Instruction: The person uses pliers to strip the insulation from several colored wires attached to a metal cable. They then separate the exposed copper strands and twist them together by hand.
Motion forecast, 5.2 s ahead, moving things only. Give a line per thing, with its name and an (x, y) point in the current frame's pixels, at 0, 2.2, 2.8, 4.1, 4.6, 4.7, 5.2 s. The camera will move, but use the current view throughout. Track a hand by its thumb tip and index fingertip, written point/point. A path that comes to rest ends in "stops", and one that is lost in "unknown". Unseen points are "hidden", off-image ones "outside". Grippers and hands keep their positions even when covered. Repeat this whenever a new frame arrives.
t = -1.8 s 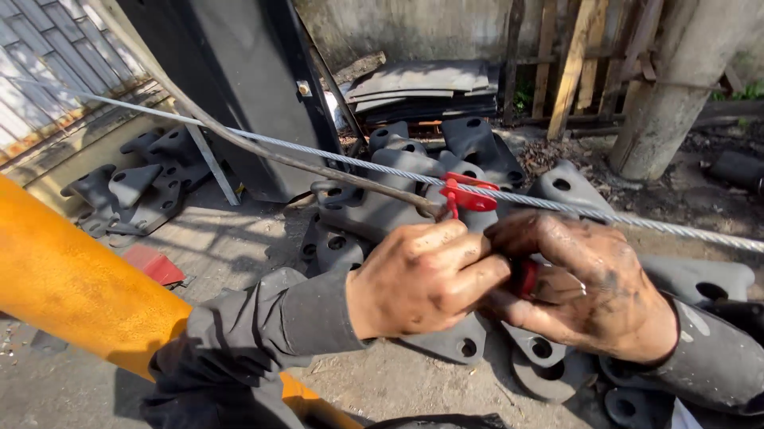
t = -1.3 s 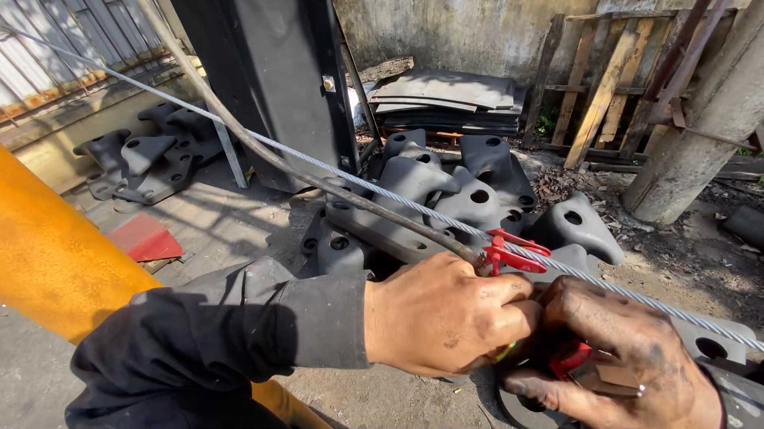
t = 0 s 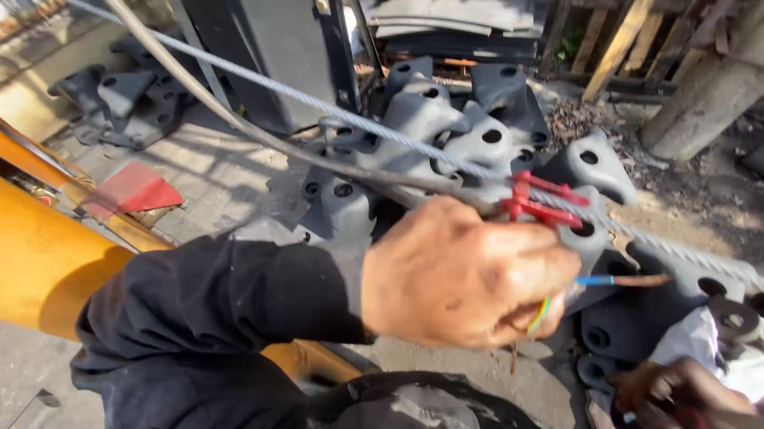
thick grey cable with stripped colored wires: (382, 176) (460, 178) (413, 189) (519, 225) (500, 209) (487, 201) (492, 238)
small red pulley: (543, 203) hidden (492, 193) hidden hidden hidden hidden
rusty orange toothed metal block: hidden (487, 200) (490, 308) hidden hidden hidden (477, 298)
left hand: (549, 280)/(551, 270) (471, 144)/(484, 141) (531, 250)/(531, 257) (503, 223)/(508, 203) (565, 246)/(523, 194) unknown
right hand: (624, 411)/(635, 403) outside (508, 275)/(559, 253) (504, 256)/(501, 250) (460, 267)/(465, 255) (455, 275)/(457, 249) (491, 248)/(474, 241)

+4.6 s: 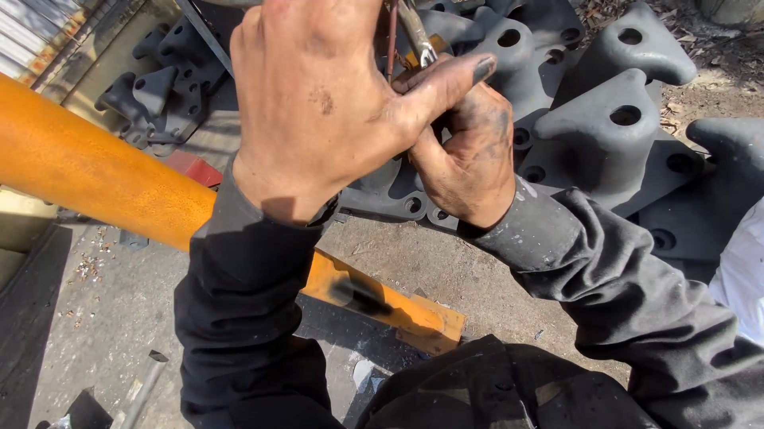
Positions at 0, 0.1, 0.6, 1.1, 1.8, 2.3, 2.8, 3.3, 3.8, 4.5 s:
thick grey cable with stripped colored wires: (409, 26) (403, 28) (401, 58) (418, 66) (436, 76) (400, 55) (399, 64) (416, 41) (427, 36) (436, 30)
rusty orange toothed metal block: hidden hidden (404, 133) (412, 125) (444, 97) (425, 76) (400, 80) (390, 86) (397, 39) (381, 59)
right hand: (400, 118)/(399, 101) (392, 124)/(390, 98) (411, 76)/(399, 78) (427, 84)/(419, 56) (438, 56)/(437, 69) (445, 50)/(445, 55) unknown

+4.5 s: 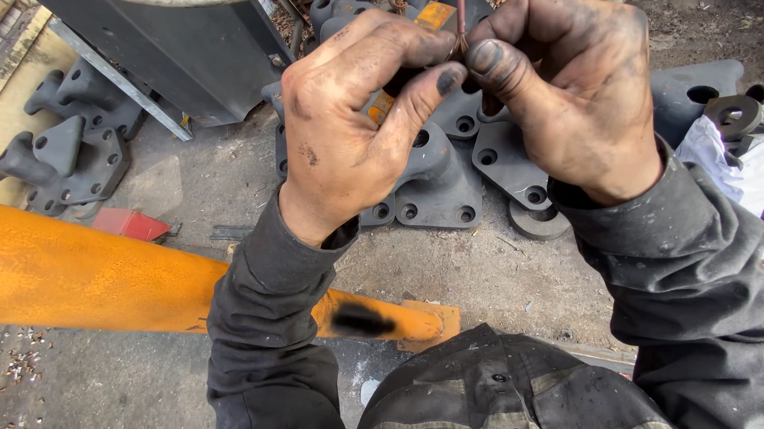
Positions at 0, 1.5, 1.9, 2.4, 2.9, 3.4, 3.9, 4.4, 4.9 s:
thick grey cable with stripped colored wires: (461, 18) (451, 19) (457, 17) (449, 16) (444, 13) (454, 6) outside (179, 15) (183, 34)
rusty orange toothed metal block: (412, 60) (436, 118) (433, 107) (403, 146) (419, 103) (435, 102) (421, 106) (412, 97) (410, 129)
left hand: (466, 78)/(450, 54) (450, 66)/(443, 67) (446, 48)/(446, 40) (453, 74)/(443, 53) (409, 82)/(408, 84) (429, 68)/(450, 33) (454, 73)/outside outside outside
right hand: (473, 55)/(485, 56) (465, 62)/(472, 67) (467, 50)/(475, 53) (457, 61)/(472, 65) (467, 73)/(472, 71) (421, 91)/(453, 23) (510, 53)/(509, 50) outside outside

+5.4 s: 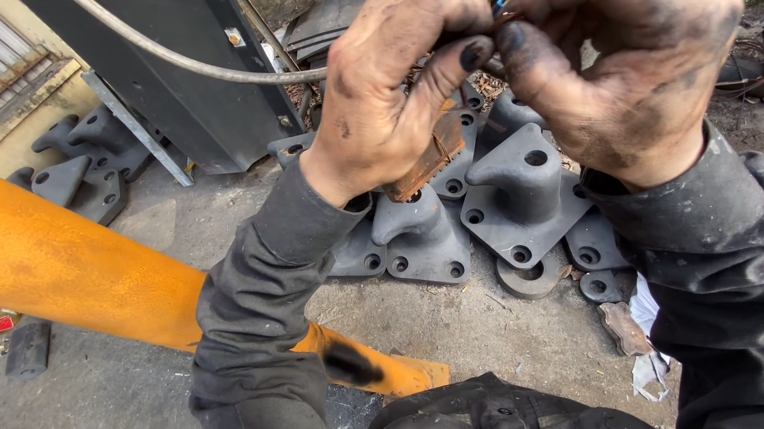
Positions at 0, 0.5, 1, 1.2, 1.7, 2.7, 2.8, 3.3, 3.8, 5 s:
thick grey cable with stripped colored wires: (281, 77) (266, 73) (276, 60) (273, 66) (280, 64) (259, 61) (269, 62) (303, 67) hidden hidden
small red pulley: hidden hidden outside outside (461, 5) outside hidden hidden hidden hidden
rusty orange toothed metal block: (430, 153) (427, 150) (427, 139) (423, 146) (426, 146) (419, 147) (425, 150) (431, 145) (309, 129) hidden
left hand: (480, 50)/(483, 19) (452, 44)/outside (428, 8)/outside (460, 17)/outside (486, 41)/outside outside outside (502, 12)/outside (255, 147)/(239, 146) (593, 352)/(590, 352)
right hand: (505, 27)/outside (493, 34)/(504, 9) (558, 18)/(561, 10) (517, 30)/outside (514, 22)/(521, 11) (527, 29)/(539, 3) (528, 39)/(544, 7) (525, 41)/(534, 42) (573, 263)/(572, 260) unknown

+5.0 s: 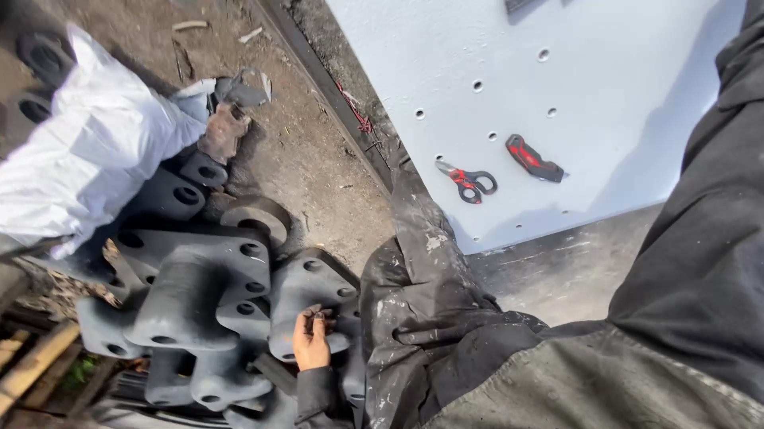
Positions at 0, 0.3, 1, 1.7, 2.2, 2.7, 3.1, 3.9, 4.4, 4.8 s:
left hand: (319, 321)/(318, 312) (346, 340)/(343, 329) outside outside outside outside outside outside outside outside

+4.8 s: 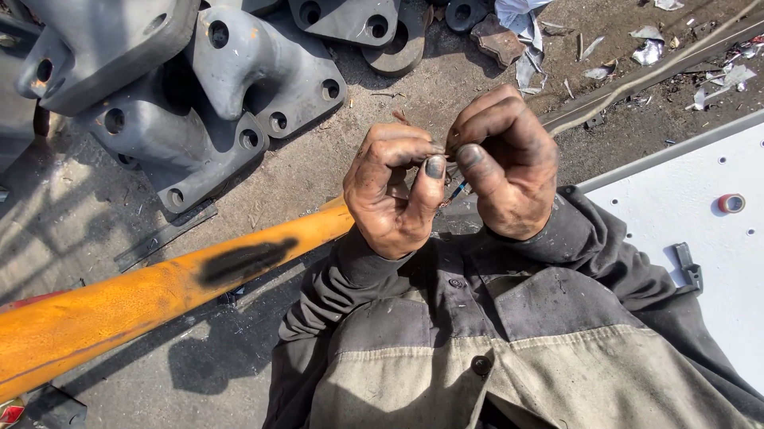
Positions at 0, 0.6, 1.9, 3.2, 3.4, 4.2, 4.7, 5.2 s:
thin beige cable with stripped colored wires: (454, 164) (456, 162) (464, 171) (467, 179) (462, 170) (450, 129) (431, 113) (417, 106)
left hand: (438, 156)/(436, 150) (453, 156)/(448, 135) (452, 138)/(445, 133) (448, 151)/(447, 137) (427, 147)/(433, 130) (412, 87)/(412, 87) (437, 151)/(429, 125) (409, 133)/(399, 116)
right hand: (461, 149)/(461, 145) (455, 151)/(460, 146) (490, 128)/(486, 115) (461, 147)/(464, 133) (466, 132)/(465, 133) (439, 169)/(449, 148) (440, 119)/(447, 115) (421, 129)/(425, 119)

